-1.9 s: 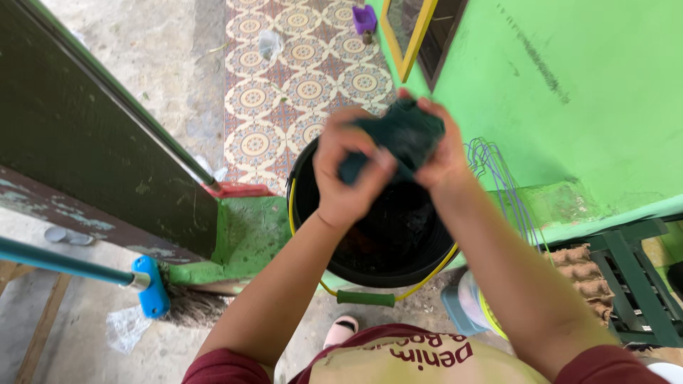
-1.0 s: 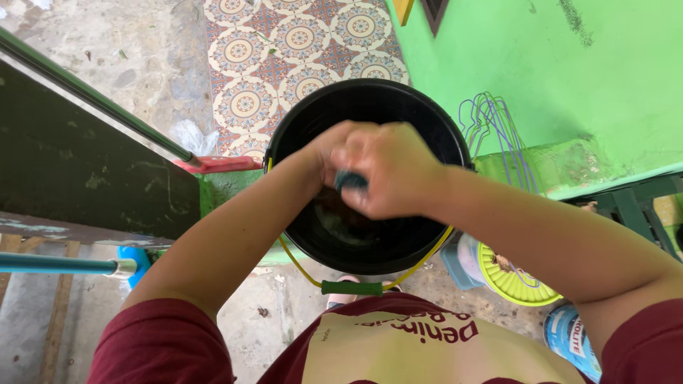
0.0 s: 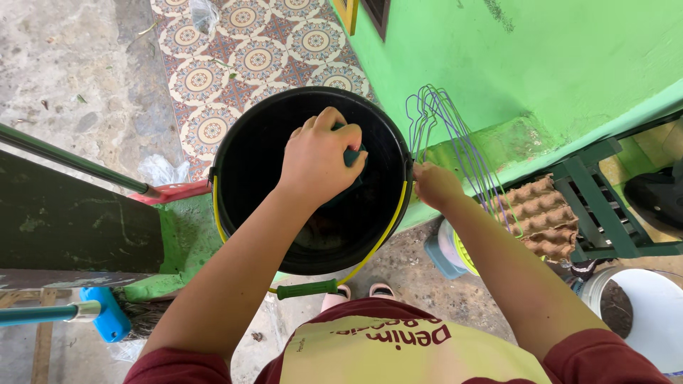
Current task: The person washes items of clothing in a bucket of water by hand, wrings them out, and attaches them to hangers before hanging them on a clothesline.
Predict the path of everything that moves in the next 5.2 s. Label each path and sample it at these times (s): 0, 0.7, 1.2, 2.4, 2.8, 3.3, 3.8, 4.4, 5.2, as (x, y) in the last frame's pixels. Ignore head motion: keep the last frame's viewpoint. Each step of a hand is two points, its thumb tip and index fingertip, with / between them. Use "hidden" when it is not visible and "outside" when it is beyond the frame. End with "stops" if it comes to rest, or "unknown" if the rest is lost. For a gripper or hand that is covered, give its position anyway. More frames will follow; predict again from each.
dark green sleeveless top: (350, 160) (379, 107) (673, 229) outside outside outside outside outside outside
purple wire hanger: hidden (562, 131) outside outside hidden outside outside outside outside
left hand: (363, 157)/(351, 151) (395, 37)/(363, 53) outside/(673, 180) outside outside outside outside outside outside
right hand: (420, 183)/(415, 172) (577, 117)/(569, 115) (625, 291)/outside outside unknown

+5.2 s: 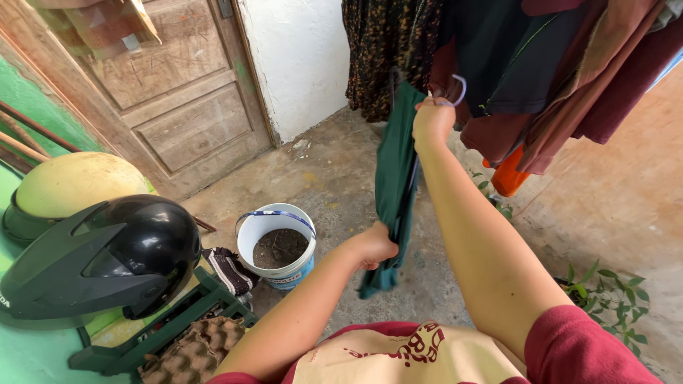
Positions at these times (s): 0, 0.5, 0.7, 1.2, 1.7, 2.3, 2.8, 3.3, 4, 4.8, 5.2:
dark green sleeveless top: (395, 181) (394, 220) (381, 213) (410, 229) (392, 122) outside outside outside hidden hidden hidden
purple wire hanger: (425, 133) (396, 152) (416, 134) (423, 126) outside outside outside hidden hidden hidden hidden
left hand: (391, 250)/(386, 238) (341, 162)/(329, 169) (299, 129)/(300, 154) (368, 150)/(350, 152) (290, 1)/(281, 24) outside outside (306, 98)/(292, 101) outside unknown
right hand: (429, 99)/(425, 109) (387, 151)/(386, 158) (431, 142)/(430, 147) (426, 118)/(426, 122) outside outside outside (318, 86)/(313, 74) outside outside outside

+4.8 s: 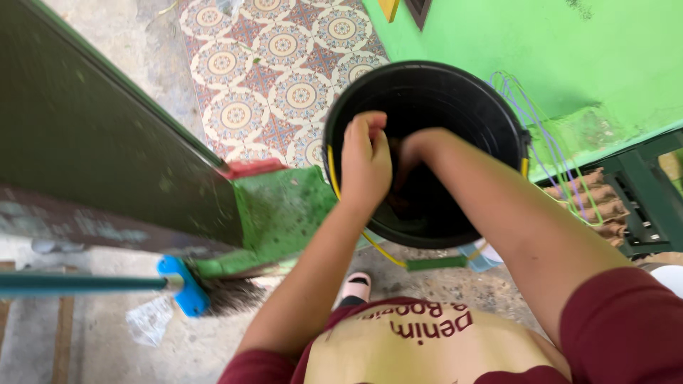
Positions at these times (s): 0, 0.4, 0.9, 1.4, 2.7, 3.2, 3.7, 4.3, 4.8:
dark patterned button-up shirt: hidden (388, 141) (422, 116) (428, 90) (439, 144) (417, 113) (430, 113) (424, 119) outside
green wire hanger: hidden hidden hidden hidden hidden hidden hidden (538, 132) outside
left hand: (380, 134)/(381, 120) (395, 132)/(359, 111) (447, 110)/(436, 87) (412, 74)/(379, 73) (461, 120)/(455, 104) (441, 69)/(411, 65) (461, 83)/(439, 70) (452, 82)/(427, 72) outside
right hand: (406, 178)/(397, 172) (413, 169)/(376, 138) (466, 109)/(452, 65) (477, 40)/(453, 50) (429, 218)/(421, 192) (502, 88)/(499, 84) (475, 143)/(475, 142) (537, 106)/(528, 102) outside

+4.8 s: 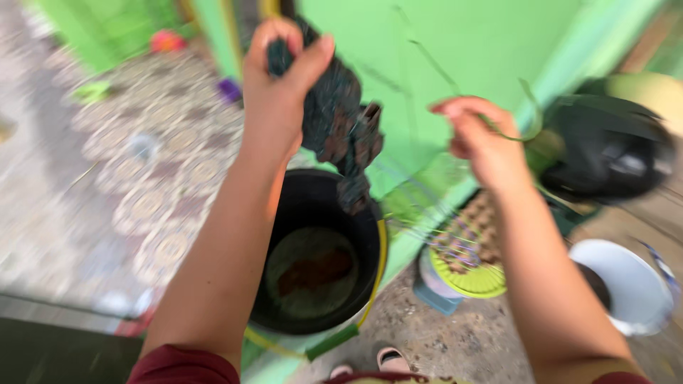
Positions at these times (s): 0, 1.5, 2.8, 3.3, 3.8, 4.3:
dark patterned button-up shirt: (333, 112) outside outside outside outside outside
green wire hanger: (470, 112) outside hidden outside outside outside
left hand: (327, 48)/(298, 69) outside outside outside outside outside
right hand: (451, 113)/(441, 114) outside unknown

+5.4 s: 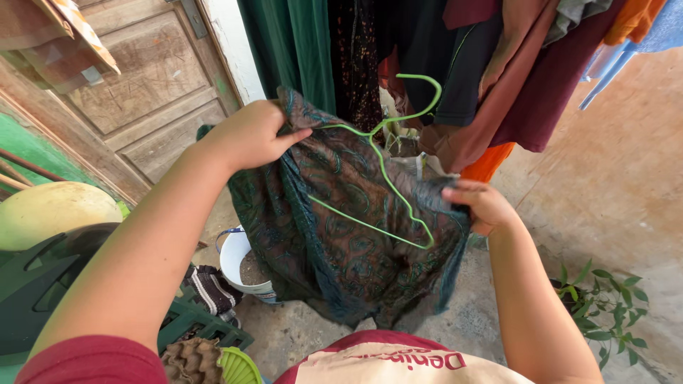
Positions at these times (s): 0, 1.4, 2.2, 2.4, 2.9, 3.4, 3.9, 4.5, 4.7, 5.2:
dark patterned button-up shirt: (347, 219) (350, 218) (372, 192) (369, 177) (338, 28) outside outside outside outside outside
green wire hanger: (374, 171) (336, 130) (342, 110) (345, 111) outside outside outside outside outside hidden
left hand: (311, 136)/(290, 133) (278, 144)/(272, 142) (303, 74)/(312, 74) (291, 29)/(298, 30) outside outside outside outside outside outside
right hand: (451, 184)/(448, 184) (396, 167)/(392, 151) (432, 132)/(442, 129) (441, 137)/(449, 135) outside outside outside outside outside outside

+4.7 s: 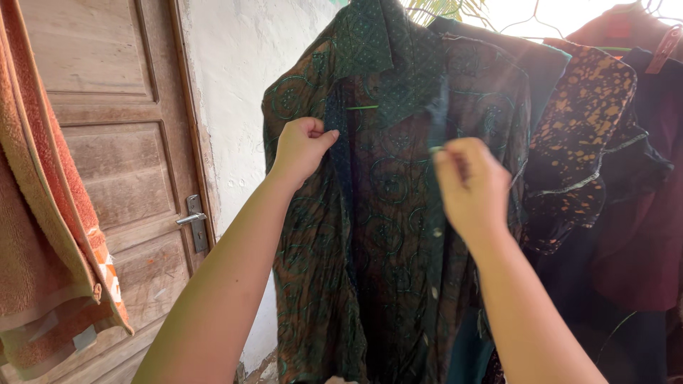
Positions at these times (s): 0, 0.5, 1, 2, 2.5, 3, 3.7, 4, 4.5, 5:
dark patterned button-up shirt: (390, 192) (392, 196) (385, 197) (378, 208) (381, 202) (386, 199) (391, 202) (393, 201) (385, 199) (379, 201)
left hand: (337, 133)/(329, 136) (349, 145)/(332, 146) (361, 118)/(340, 137) (366, 123)/(350, 139) (365, 127)/(353, 142) (362, 123)/(350, 142) (356, 133)/(355, 135) (364, 134)/(359, 136) (370, 140)/(357, 137) (353, 92)/(329, 100)
right hand: (438, 153)/(443, 151) (373, 134)/(378, 132) (360, 140)/(365, 136) (378, 130)/(381, 131) (369, 139)/(370, 134) (370, 132)/(374, 134) (371, 128)/(376, 130) (374, 127)/(376, 138) (372, 128)/(379, 132) (396, 78)/(424, 87)

